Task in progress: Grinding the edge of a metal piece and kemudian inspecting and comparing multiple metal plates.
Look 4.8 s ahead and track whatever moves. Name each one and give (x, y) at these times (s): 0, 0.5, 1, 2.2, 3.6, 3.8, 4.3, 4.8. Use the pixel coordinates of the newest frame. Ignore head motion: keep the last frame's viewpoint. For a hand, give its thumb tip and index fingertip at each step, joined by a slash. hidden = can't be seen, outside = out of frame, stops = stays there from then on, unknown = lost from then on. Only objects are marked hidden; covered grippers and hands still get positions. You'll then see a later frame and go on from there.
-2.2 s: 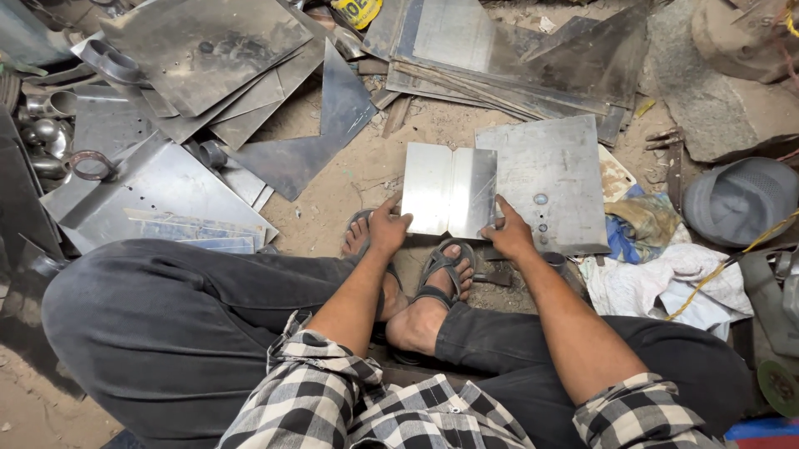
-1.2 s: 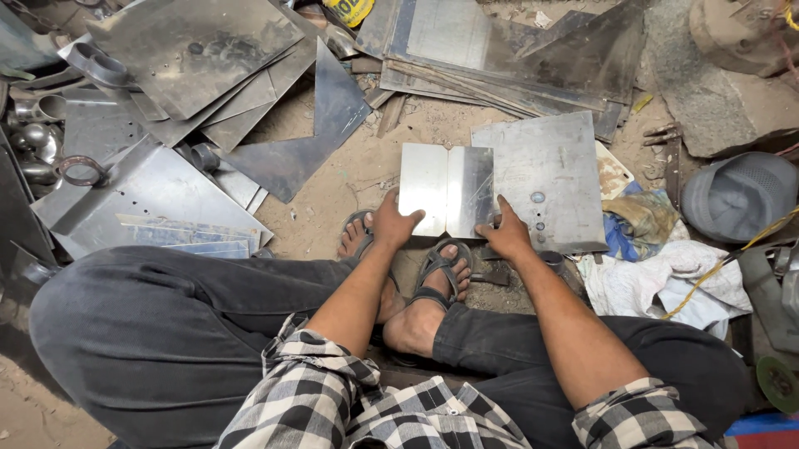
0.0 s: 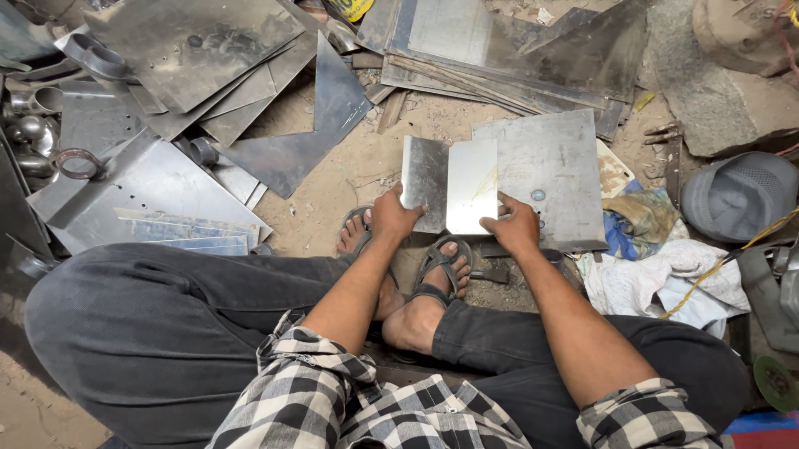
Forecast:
small rectangular steel plate with clipped corners: (424, 185) (433, 181) (454, 177) (454, 178) (446, 181) (439, 184) (450, 178) (425, 186)
small rectangular steel plate with clipped corners: (472, 187) (468, 183) (459, 177) (456, 178) (454, 180) (456, 182) (452, 178) (461, 184)
left hand: (424, 211)/(405, 192) (422, 185)/(416, 189) (462, 186)/(450, 179) (447, 184)/(441, 181) (442, 190)/(434, 177) (434, 189)/(429, 178) (449, 193)/(441, 183) (410, 191)/(416, 177)
right hand: (482, 223)/(501, 193) (479, 206)/(489, 188) (456, 203)/(461, 185) (450, 206)/(462, 181) (454, 209)/(461, 181) (464, 205)/(469, 179) (449, 214)/(457, 186) (465, 204)/(475, 182)

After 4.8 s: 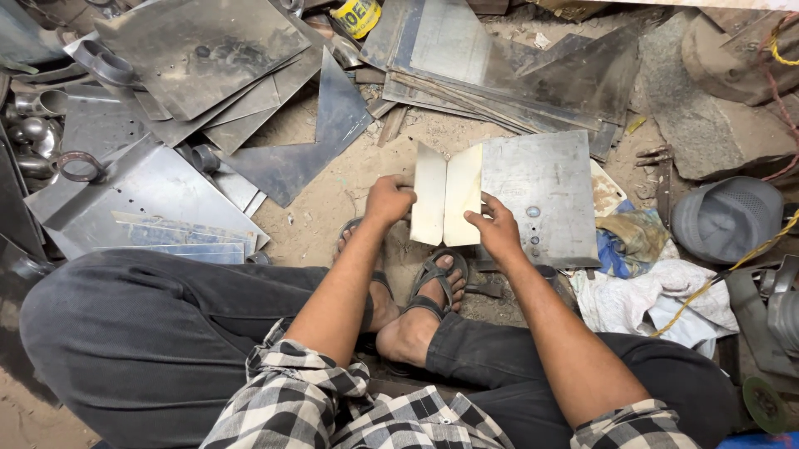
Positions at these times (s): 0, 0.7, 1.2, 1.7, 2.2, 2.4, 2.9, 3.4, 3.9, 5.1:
small rectangular steel plate with clipped corners: (428, 195) (422, 197) (423, 193) (392, 177) (410, 186) (414, 191) (428, 187) (459, 207) (465, 206) (515, 185)
small rectangular steel plate with clipped corners: (463, 195) (470, 199) (472, 193) (509, 178) (504, 188) (499, 195) (482, 210) (472, 205) (463, 210) (350, 167)
left hand: (413, 199)/(419, 186) (409, 206)/(399, 193) (411, 199)/(405, 197) (401, 196)/(393, 187) (398, 193)/(398, 194) (398, 194)/(401, 191) (405, 186)/(411, 185) (437, 200)/(439, 197) (450, 209)/(452, 196) (333, 167)/(334, 161)
right hand: (466, 214)/(477, 193) (467, 223)/(499, 198) (484, 210)/(493, 194) (502, 198)/(519, 178) (522, 190)/(534, 172) (520, 185)/(524, 177) (504, 190)/(503, 185) (500, 185)/(486, 181) (481, 195)/(486, 184) (545, 179)/(543, 176)

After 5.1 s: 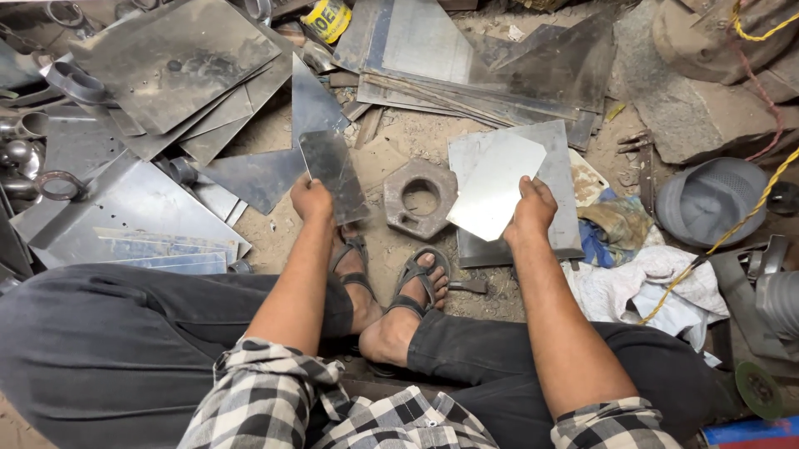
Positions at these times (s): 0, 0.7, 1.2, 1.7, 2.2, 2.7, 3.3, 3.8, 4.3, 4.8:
small rectangular steel plate with clipped corners: (497, 186) (505, 184) (494, 180) (483, 181) (479, 185) (512, 218) (498, 226) (505, 230) (497, 229) (408, 228)
small rectangular steel plate with clipped corners: (333, 177) (323, 158) (285, 164) stops
left hand: (317, 179)/(318, 172) (312, 151)/(310, 131) (281, 214)/(292, 171) (250, 191)/(254, 163) (173, 180)/(171, 133) (63, 335)/(60, 335) (204, 406)/(177, 391) (180, 391)/(173, 380) (178, 155)/(168, 120) (417, 234)/(390, 234)
right hand: (525, 178)/(524, 174) (530, 180)/(531, 176) (517, 181)/(518, 176) (505, 179)/(507, 176) (503, 184)/(503, 180) (539, 193)/(484, 208) (527, 199)/(488, 198) (526, 205)/(496, 212) (498, 206)/(504, 205) (468, 216)/(436, 183)

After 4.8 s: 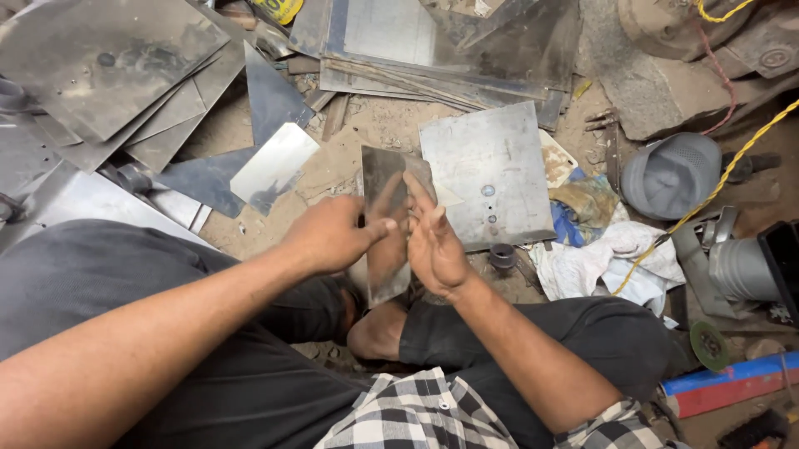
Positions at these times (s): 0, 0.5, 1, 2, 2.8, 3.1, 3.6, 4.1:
small rectangular steel plate with clipped corners: (386, 224) (357, 205) (288, 197) (300, 199) (306, 181) (298, 180) (308, 176) (362, 159)
cream phone-case-shaped template with brown stains: (556, 160) (548, 154) (553, 166) (568, 167) (408, 190) (391, 189) (389, 191) (402, 195)
left hand: (396, 231)/(367, 231) (348, 204)/(348, 214) (274, 194)/(291, 202) (291, 196)/(304, 211) (297, 183)/(303, 199) (290, 181)/(300, 191) (300, 176)/(305, 194) (344, 157)/(345, 164)
right hand: (447, 210)/(411, 174) (552, 155)/(557, 146) (556, 169)/(574, 154) (626, 188)/(614, 182) (458, 172)/(462, 157) (439, 171)/(440, 156) (433, 181)/(437, 164) (450, 159)/(455, 142)

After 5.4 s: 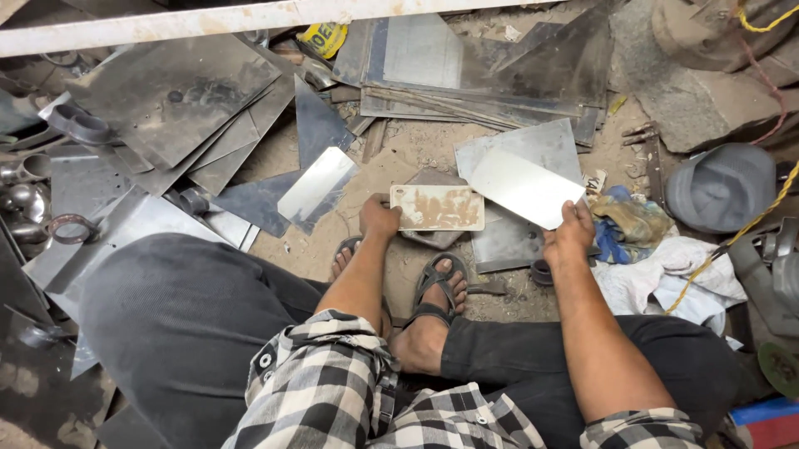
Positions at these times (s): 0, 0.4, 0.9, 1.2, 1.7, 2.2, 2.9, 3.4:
small rectangular steel plate with clipped corners: (526, 188) (530, 180) (498, 200) (512, 197) (527, 223) (482, 232) (502, 252) (461, 198)
cream phone-case-shaped template with brown stains: (437, 208) (444, 207) (462, 219) (460, 219) (458, 226) (469, 238) (500, 248) (453, 187)
left hand: (400, 209)/(390, 202) (404, 205)/(403, 195) (415, 206)/(409, 198) (415, 207)/(413, 203) (427, 193)/(437, 191) (484, 220)/(484, 217) (461, 205)/(463, 207) (398, 181)/(404, 183)
right hand: (567, 203)/(572, 194) (574, 197)/(575, 186) (541, 192)/(537, 183) (559, 192)/(562, 184) (531, 185)/(516, 187) (497, 194)/(479, 197) (521, 188)/(488, 191) (545, 172)/(495, 171)

